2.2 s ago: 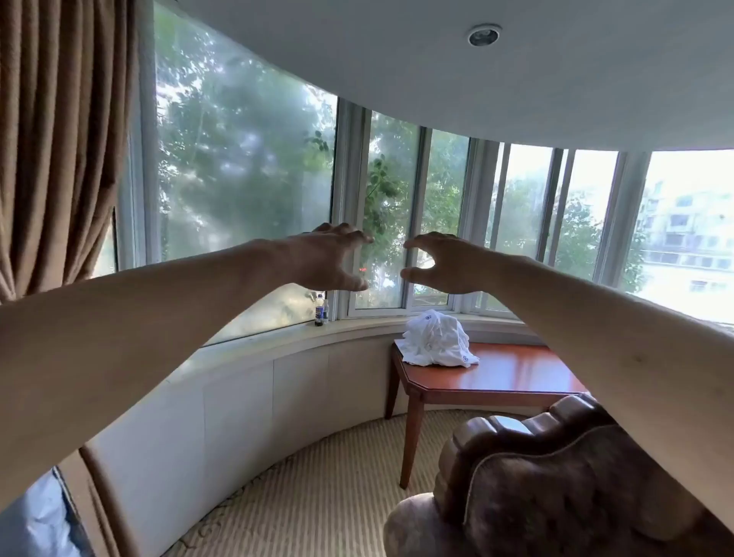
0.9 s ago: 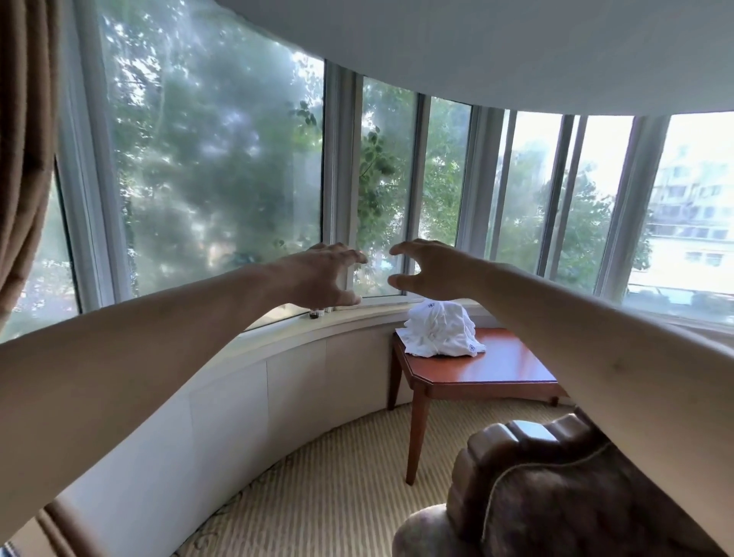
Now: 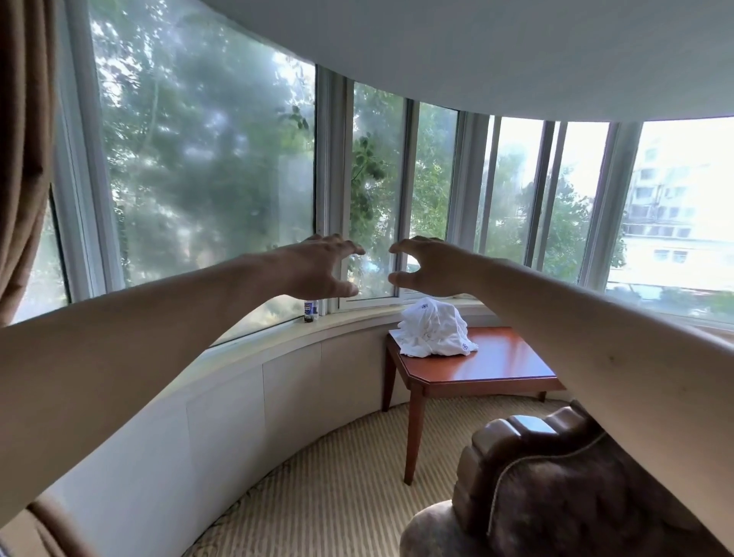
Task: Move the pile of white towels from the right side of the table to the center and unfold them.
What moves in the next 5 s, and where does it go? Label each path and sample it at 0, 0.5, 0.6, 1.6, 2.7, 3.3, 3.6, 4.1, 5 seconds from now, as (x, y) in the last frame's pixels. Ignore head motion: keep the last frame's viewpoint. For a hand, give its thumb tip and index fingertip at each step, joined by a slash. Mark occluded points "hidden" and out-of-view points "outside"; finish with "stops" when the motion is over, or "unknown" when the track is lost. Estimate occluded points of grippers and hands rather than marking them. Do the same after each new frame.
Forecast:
left hand: (358, 289)/(362, 245) (334, 314)/(340, 286) (335, 316)/(341, 290) (380, 302)/(381, 289) (424, 297)/(424, 291) (442, 297)/(440, 291) (440, 304)/(438, 299) (436, 312)/(431, 301) (440, 308)/(439, 302)
right hand: (388, 276)/(390, 246) (356, 303)/(360, 283) (357, 307)/(361, 287) (396, 302)/(396, 293) (437, 297)/(437, 291) (452, 299)/(450, 295) (451, 303)/(448, 299) (441, 313)/(435, 304) (448, 307)/(444, 304)

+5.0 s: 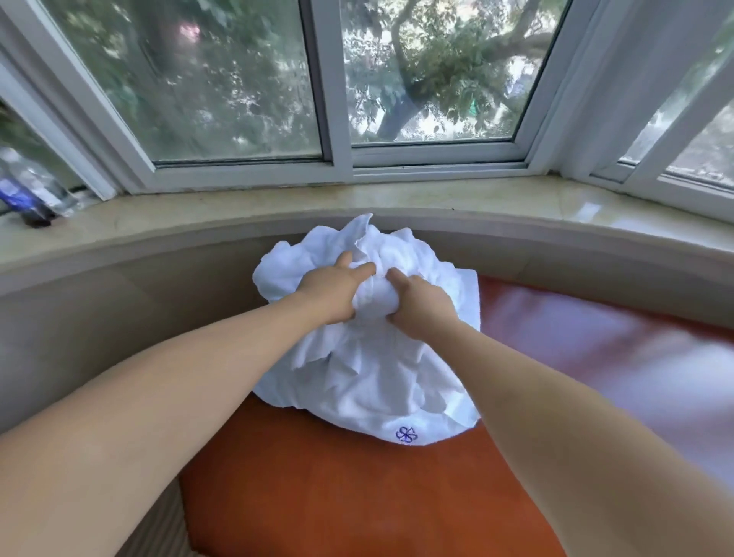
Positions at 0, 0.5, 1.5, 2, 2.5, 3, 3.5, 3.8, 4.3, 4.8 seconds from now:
white towel with purple flower: (374, 310) (466, 337) (725, 429) outside outside outside stops
white towel bunch: hidden (334, 285) (334, 285) (334, 285) (334, 285) (334, 285) (334, 285) (334, 285) (374, 331) (373, 333)
left hand: (346, 307)/(369, 275) (485, 353)/(508, 295) outside outside outside outside (492, 307)/(492, 263) (393, 293)/(394, 246) (343, 321)/(353, 250) (344, 306)/(344, 262)
right hand: (392, 309)/(390, 280) (563, 349)/(552, 314) outside outside outside outside (506, 310)/(502, 289) (402, 294)/(405, 262) (359, 315)/(374, 254) (359, 307)/(368, 267)

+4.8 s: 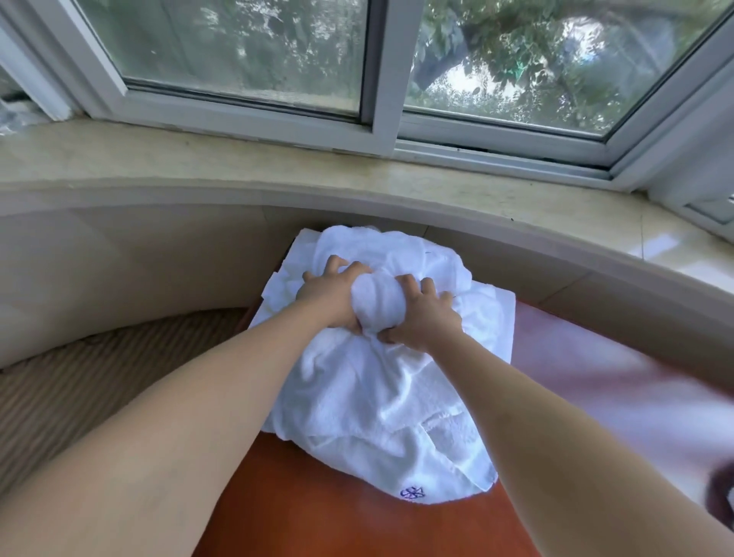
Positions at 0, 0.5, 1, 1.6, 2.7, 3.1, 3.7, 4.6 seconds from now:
white towel bunch: (376, 333) (378, 333) (403, 332) (553, 334) outside (722, 527) (708, 529) outside
left hand: (362, 335)/(368, 273) (353, 353)/(365, 322) (472, 450)/(472, 397) outside outside outside outside (689, 550)/outside
right hand: (381, 339)/(400, 285) (406, 369)/(412, 332) (519, 465)/(532, 407) outside outside outside outside outside

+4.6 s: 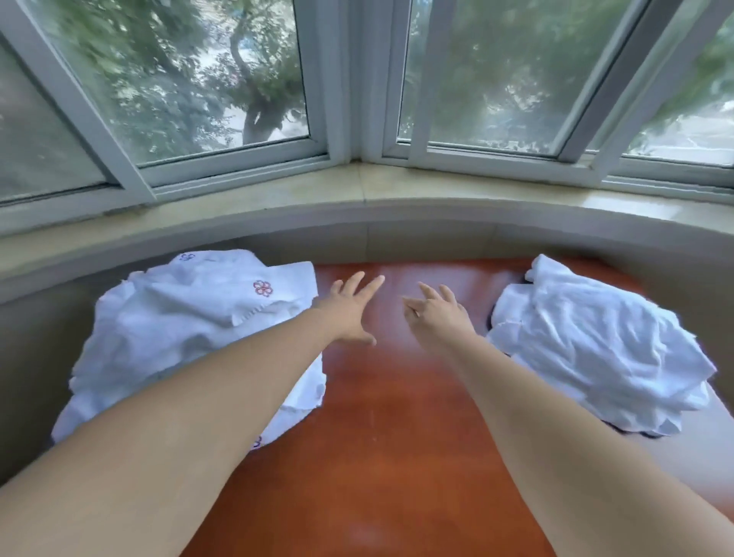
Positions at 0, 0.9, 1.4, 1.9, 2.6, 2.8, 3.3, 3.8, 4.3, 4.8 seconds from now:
white towel bunch with red flower: (189, 322) (237, 345) (239, 349) (238, 347) (228, 342) (251, 325) (396, 277) (613, 269) (650, 301) (630, 324)
left hand: (375, 345)/(380, 275) (148, 359)/(127, 290) (168, 348)/(152, 288) (174, 332)/(161, 306) (156, 316)/(152, 306) (187, 301)/(182, 288) (378, 253)/(365, 237) (630, 245)/(612, 207) (658, 290)/(640, 241) (628, 350)/(633, 291)
right hand: (406, 306)/(395, 300) (159, 340)/(173, 279) (182, 338)/(197, 281) (187, 326)/(199, 290) (188, 318)/(189, 293) (219, 300)/(224, 275) (411, 261)/(417, 232) (668, 260)/(688, 228) (712, 291)/(724, 246) (632, 348)/(663, 291)

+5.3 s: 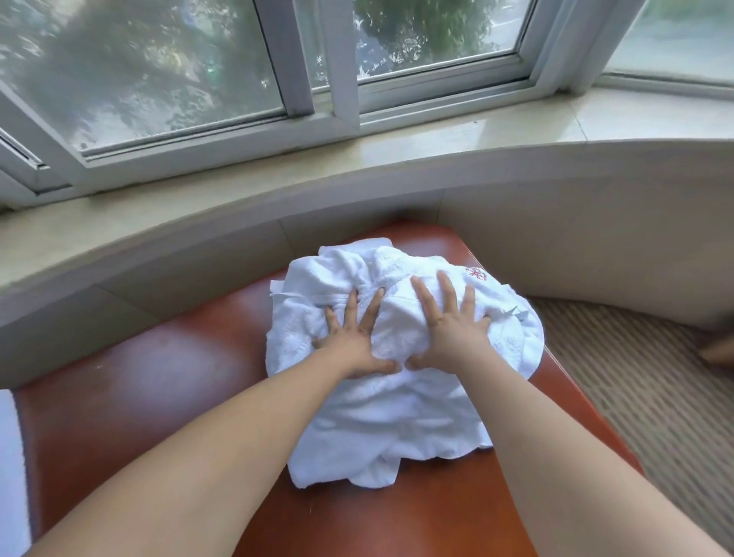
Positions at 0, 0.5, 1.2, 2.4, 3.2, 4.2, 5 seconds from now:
white towel bunch with red flower: (401, 333) (380, 381) outside stops
large white towel bunch: outside outside outside outside (94, 479) outside (201, 293)
left hand: (403, 371)/(381, 291) (370, 397)/(353, 311) outside outside outside outside outside
right hand: (406, 366)/(417, 278) (388, 381)/(401, 293) outside outside outside outside outside

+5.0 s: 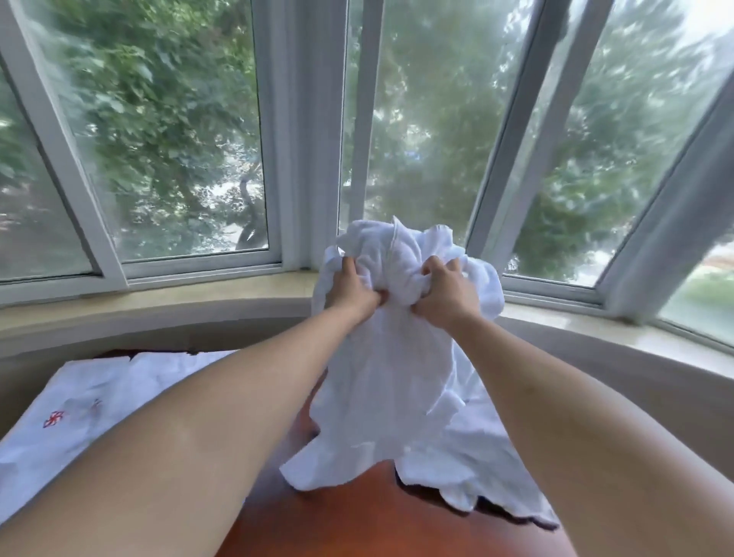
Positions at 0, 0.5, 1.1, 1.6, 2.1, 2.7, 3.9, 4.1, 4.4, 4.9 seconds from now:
large white towel bunch: (390, 339) (487, 383) (475, 452) (472, 453) (493, 446) stops
white towel with blue flower: (166, 373) (166, 373) (166, 373) (166, 373) (166, 373) (166, 373) (166, 373) (166, 373) (142, 415) (133, 401)
left hand: (388, 295)/(360, 270) (507, 333)/(480, 306) (493, 418)/(489, 367) (487, 416)/(483, 369) (458, 401)/(452, 362) (279, 430)/(278, 388) (87, 451)/(96, 406) (109, 425)/(110, 382) (118, 418)/(125, 383) (94, 409)/(112, 379)
right hand: (420, 306)/(423, 275) (539, 346)/(544, 323) (493, 414)/(515, 369) (493, 415)/(515, 369) (465, 394)/(474, 365) (312, 409)/(307, 410) (121, 455)/(136, 416) (132, 431)/(148, 389) (146, 433)/(153, 401) (146, 404)/(139, 397)

